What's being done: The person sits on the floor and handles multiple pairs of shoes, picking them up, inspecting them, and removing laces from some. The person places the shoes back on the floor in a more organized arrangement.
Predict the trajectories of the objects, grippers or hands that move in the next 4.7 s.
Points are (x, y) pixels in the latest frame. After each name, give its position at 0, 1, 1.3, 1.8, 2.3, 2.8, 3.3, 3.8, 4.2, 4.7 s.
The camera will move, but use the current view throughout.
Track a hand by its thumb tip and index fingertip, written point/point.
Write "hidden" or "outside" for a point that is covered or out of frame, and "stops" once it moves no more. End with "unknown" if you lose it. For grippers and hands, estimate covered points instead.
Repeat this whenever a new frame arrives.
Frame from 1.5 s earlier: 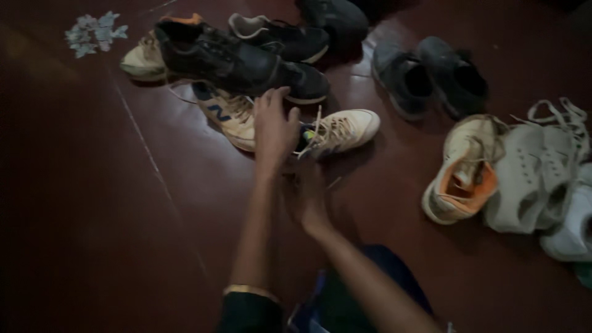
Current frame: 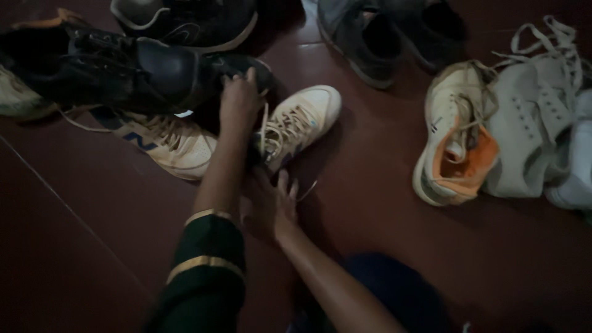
dark running shoe with white sole: (217, 79) hidden hidden hidden hidden hidden hidden outside hidden hidden
left hand: (264, 97)/(248, 71) outside outside unknown
right hand: (240, 208)/(245, 176) outside outside outside outside outside unknown

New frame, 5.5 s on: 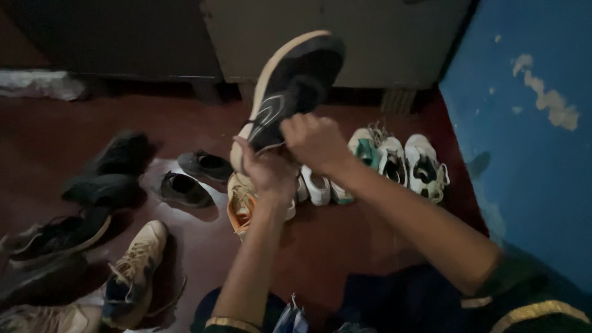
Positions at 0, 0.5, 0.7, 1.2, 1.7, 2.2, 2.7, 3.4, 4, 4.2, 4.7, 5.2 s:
dark running shoe with white sole: (287, 97) (268, 128) (248, 146) (224, 139) (235, 149) (230, 152) (207, 161) (171, 161) (210, 151) (218, 149) (221, 150) (244, 154)
left hand: (240, 140)/(278, 125) (228, 154)/(257, 156) (229, 167)/(249, 168) (199, 184)/(217, 168) (197, 185)/(223, 168) (198, 188)/(223, 170) (181, 194)/(203, 174) (164, 202)/(181, 181) (187, 190)/(209, 170) (197, 188)/(223, 168) (204, 184)/(220, 169) (226, 184)/(226, 174)
right hand: (293, 136)/(296, 133) (260, 161)/(261, 155) (245, 166)/(247, 162) (236, 176)/(243, 180) (236, 196)/(238, 189) (237, 202)/(246, 202) (239, 216)/(249, 219) (248, 241)/(251, 244) (237, 185)/(237, 173) (232, 177)/(233, 172) (239, 198)/(250, 204) (244, 193)/(245, 196)

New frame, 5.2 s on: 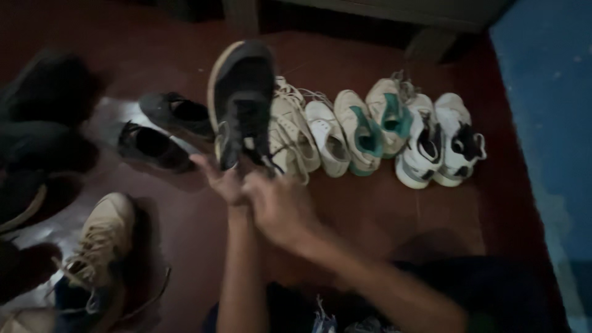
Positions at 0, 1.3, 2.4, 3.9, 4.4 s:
dark running shoe with white sole: (243, 113) (160, 107) (221, 84) (249, 113) (197, 120)
left hand: (214, 157)/(213, 139) (134, 162)/(168, 126) (165, 142)/(222, 113) (195, 144)/(229, 142) (156, 151)/(189, 129)
right hand: (248, 182)/(248, 186) (272, 160)/(273, 155) (235, 132)/(229, 114) (218, 180)/(233, 186) (217, 214)/(226, 214)

